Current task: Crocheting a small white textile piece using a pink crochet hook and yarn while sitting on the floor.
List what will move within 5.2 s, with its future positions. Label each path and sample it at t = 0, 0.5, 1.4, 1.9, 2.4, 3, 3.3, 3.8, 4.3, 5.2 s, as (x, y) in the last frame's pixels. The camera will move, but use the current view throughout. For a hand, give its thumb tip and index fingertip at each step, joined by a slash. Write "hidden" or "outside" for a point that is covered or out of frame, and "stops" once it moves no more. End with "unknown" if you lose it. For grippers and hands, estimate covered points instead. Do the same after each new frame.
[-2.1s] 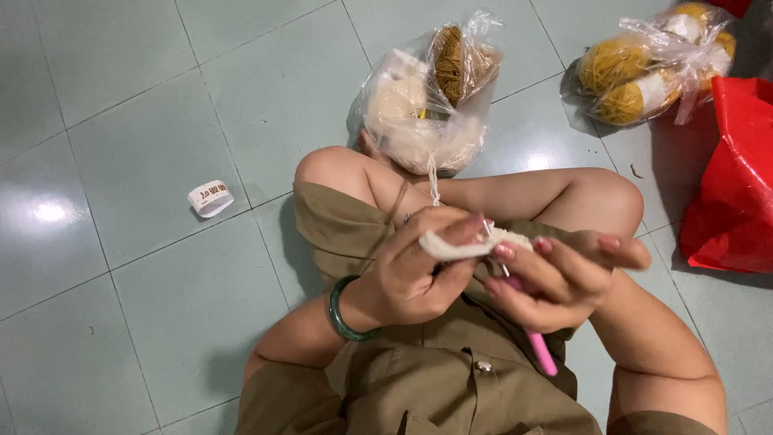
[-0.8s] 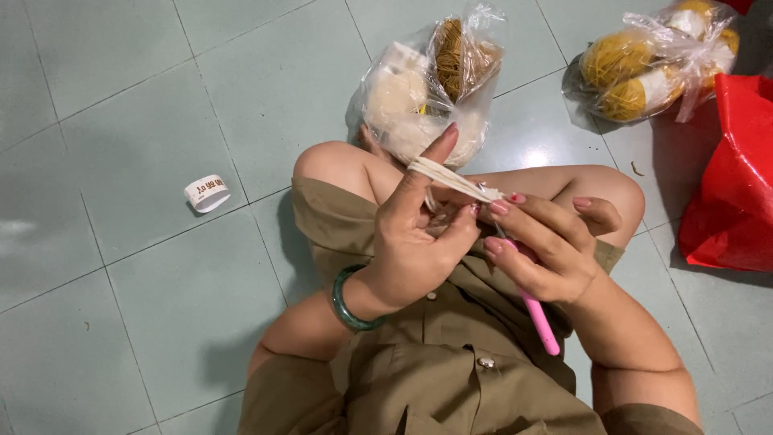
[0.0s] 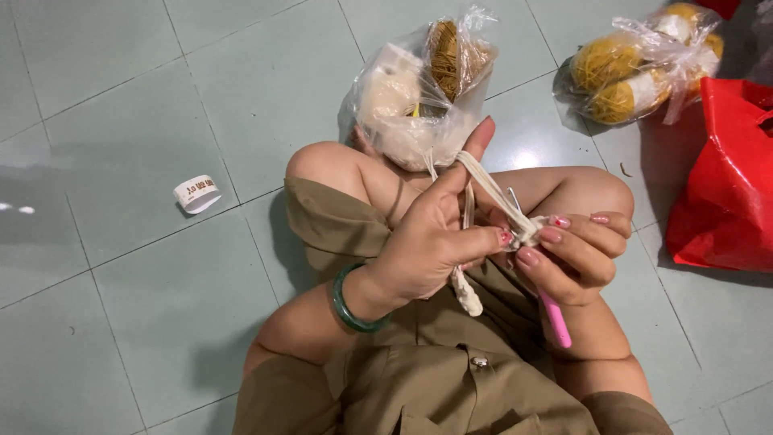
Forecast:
pink crochet hook: (541, 284) (584, 269) (619, 249) (631, 255) (626, 247) (619, 237) (605, 254) (607, 248) (602, 283) (599, 286)
white crocheted piece with yarn: (513, 238) (519, 241) (495, 237) (504, 240) (503, 232) (503, 227) (502, 230) (516, 242) (514, 252) (533, 258)
left hand: (500, 243)/(490, 123) (497, 243)/(495, 119) (470, 234)/(496, 131) (477, 226)/(512, 136) (504, 254)/(514, 146) (480, 222)/(506, 137) (477, 223)/(501, 138) (485, 232)/(523, 157) (480, 244)/(526, 176) (502, 255)/(544, 170)
right hand: (510, 238)/(519, 254) (556, 272)/(554, 250) (589, 261)/(566, 241) (610, 269)/(583, 246) (594, 262)/(567, 237) (588, 249)/(559, 236) (564, 268)/(546, 252) (581, 258)/(566, 242) (582, 296)/(564, 276) (595, 304)/(566, 280)

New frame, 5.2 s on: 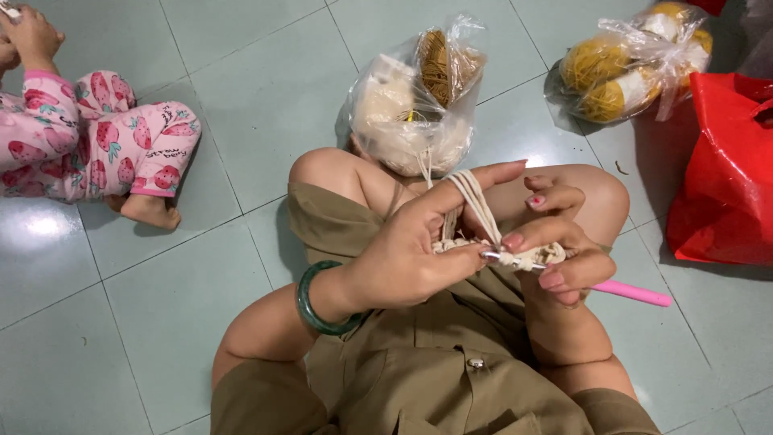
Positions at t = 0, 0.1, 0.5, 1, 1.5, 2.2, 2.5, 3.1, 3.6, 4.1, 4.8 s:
pink crochet hook: (580, 280) (582, 283) (590, 309) (596, 308) (591, 299) (580, 295) (544, 309) (600, 253) (597, 255) (594, 258) (593, 266)
white crocheted piece with yarn: (513, 255) (513, 266) (501, 285) (504, 281) (503, 277) (503, 252) (501, 241) (516, 248) (499, 256) (492, 258) (489, 262)
left hand: (482, 254)/(518, 168) (484, 258)/(523, 180) (468, 268)/(513, 198) (479, 266)/(517, 200) (473, 257)/(522, 189) (476, 246)/(513, 202) (489, 243)/(511, 168) (494, 245)/(515, 151) (470, 237)/(482, 228) (467, 236)/(477, 228) (463, 239)/(475, 229)
right hand: (576, 298)/(549, 276) (578, 303)/(552, 284) (569, 328)/(543, 295) (556, 326)/(538, 294) (562, 320)/(538, 291) (557, 299)/(544, 275) (503, 273)/(516, 275) (590, 267)/(572, 257) (572, 268)/(554, 256) (568, 272)/(546, 261) (563, 281)/(543, 270)

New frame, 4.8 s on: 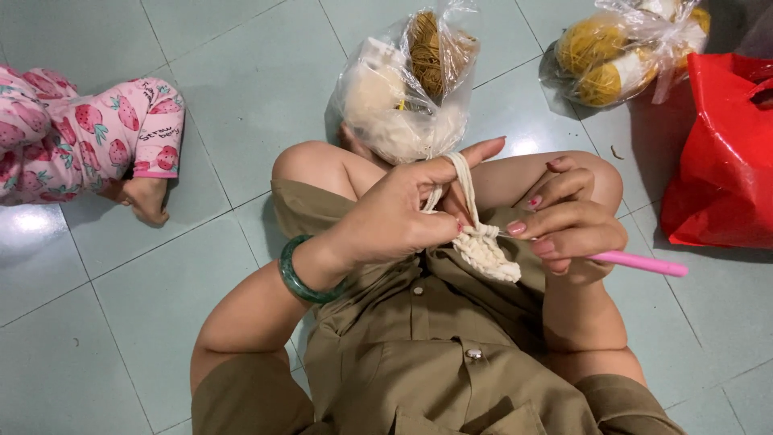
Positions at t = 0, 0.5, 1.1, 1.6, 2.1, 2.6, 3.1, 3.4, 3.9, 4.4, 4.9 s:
pink crochet hook: (589, 253) (582, 260) (596, 249) (599, 228) (574, 218) (587, 219) (563, 179) (542, 216) (558, 229) (505, 195) (464, 180)
white crocheted piece with yarn: (483, 251) (504, 250) (496, 247) (483, 251) (487, 230) (468, 236) (473, 211) (476, 218) (500, 249) (454, 208) (404, 192)
left hand: (456, 229)/(468, 218) (477, 236)/(481, 220) (472, 230)/(469, 220) (466, 229)/(471, 224) (488, 235)/(488, 205) (465, 247)/(480, 218) (477, 224)/(518, 141) (488, 226)/(504, 141) (497, 270)/(522, 201) (460, 225)/(453, 175) (417, 201)/(403, 192)
right hand: (559, 269)/(538, 258) (561, 273)/(544, 251) (571, 263)/(550, 242) (580, 244)/(556, 235) (566, 234)/(550, 217) (562, 239)/(545, 233) (570, 180)/(550, 181) (521, 222)/(512, 208) (542, 233)/(542, 221) (490, 200)/(491, 185) (442, 188)/(440, 181)

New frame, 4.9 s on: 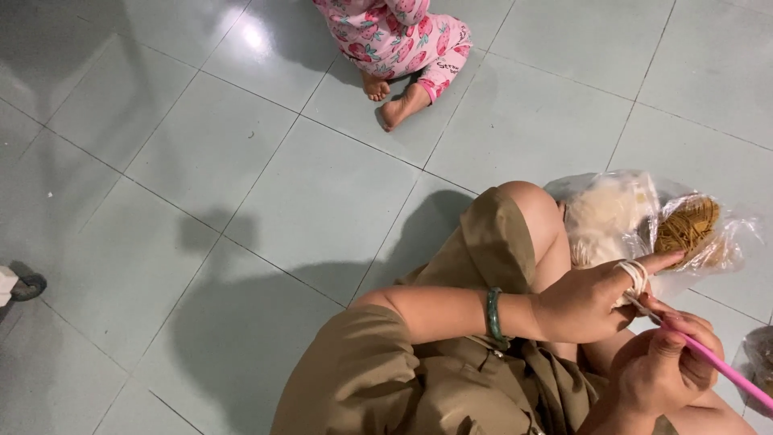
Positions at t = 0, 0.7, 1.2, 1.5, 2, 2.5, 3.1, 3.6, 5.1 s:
pink crochet hook: (703, 352) (748, 364) outside outside outside outside outside outside (753, 408)
white crocheted piece with yarn: (630, 300) (672, 330) (728, 389) (753, 394) outside (771, 412) (772, 401) (769, 397) (690, 361)
left hand: (624, 315)/(638, 301) (668, 346)/(704, 282) (627, 381)/(643, 370) (696, 378)/(729, 361) (741, 399)/outside (732, 374)/outside (741, 373)/outside (741, 374)/outside (675, 348)/(718, 332)
right hand: (675, 335)/(672, 328) (722, 359)/(716, 348) outside outside outside outside outside outside (742, 387)/(748, 383)

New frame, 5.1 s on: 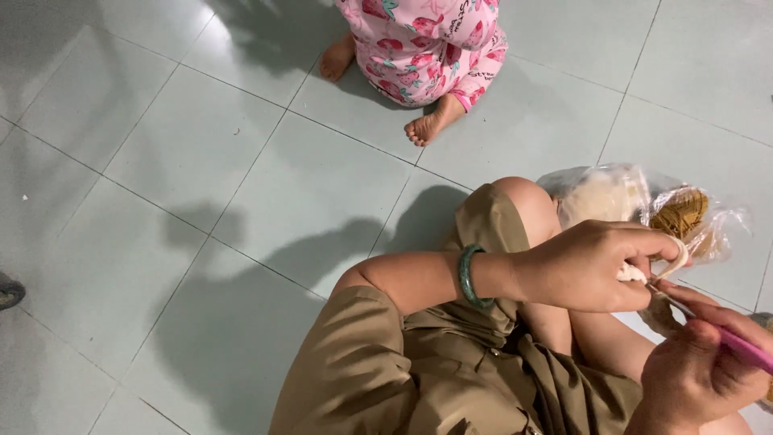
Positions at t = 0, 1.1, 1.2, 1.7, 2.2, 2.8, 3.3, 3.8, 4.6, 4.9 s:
pink crochet hook: (719, 336) (684, 355) (711, 361) (726, 353) outside outside (746, 376) (753, 375) (707, 393) (739, 376)
white crocheted piece with yarn: (652, 302) (652, 278) (667, 284) (700, 294) (678, 304) (670, 280) (666, 316) (673, 314) (656, 337) (666, 336)
left hand: (635, 292)/(671, 268) (631, 281)/(665, 242) (651, 285)/(690, 239) (676, 297)/(714, 255) (647, 297)/(715, 255) (642, 267)/(712, 241) (640, 299)/(707, 268) (654, 306)/(710, 280) (680, 323)/(697, 293) (676, 329)/(702, 279)
right hand: (706, 318)/(711, 313) (661, 306)/(659, 302) (677, 312)/(681, 301) (696, 322)/(713, 312) (760, 376)/(730, 345) (766, 314)/(748, 296) (702, 360)/(693, 334) (714, 358)/(689, 330) (667, 359)/(665, 340) (715, 377)/(702, 346)

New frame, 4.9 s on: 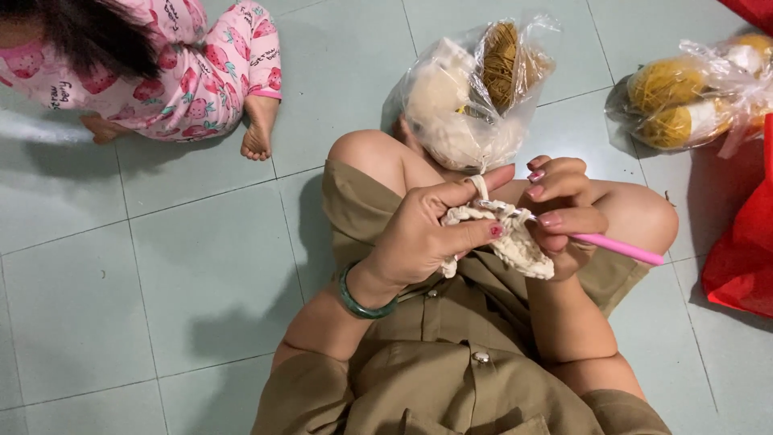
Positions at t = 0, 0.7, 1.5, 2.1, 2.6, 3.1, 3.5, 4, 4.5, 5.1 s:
pink crochet hook: (574, 233) (585, 222) (562, 180) (575, 176) (574, 195) (575, 204) (542, 262) (503, 276) (503, 278) (491, 235)
white crocheted piece with yarn: (507, 236) (479, 234) (498, 203) (478, 215) (474, 218) (476, 226) (453, 212) (502, 220) (498, 220) (466, 194)
left hand: (503, 230)/(505, 169) (478, 226)/(499, 165) (488, 210)/(496, 151) (455, 204)/(471, 179) (460, 210)/(466, 192) (460, 215)/(467, 201) (457, 204)/(465, 197) (466, 230)/(479, 219) (463, 230)/(471, 208) (464, 212)/(447, 160)
right hand: (557, 246)/(541, 223) (569, 237)/(547, 218) (544, 187)/(521, 175) (548, 183)/(531, 184) (530, 203)/(520, 196) (523, 213)/(515, 205) (480, 237)/(485, 231) (470, 252)/(473, 268) (492, 290)/(463, 255) (476, 247)/(457, 235)

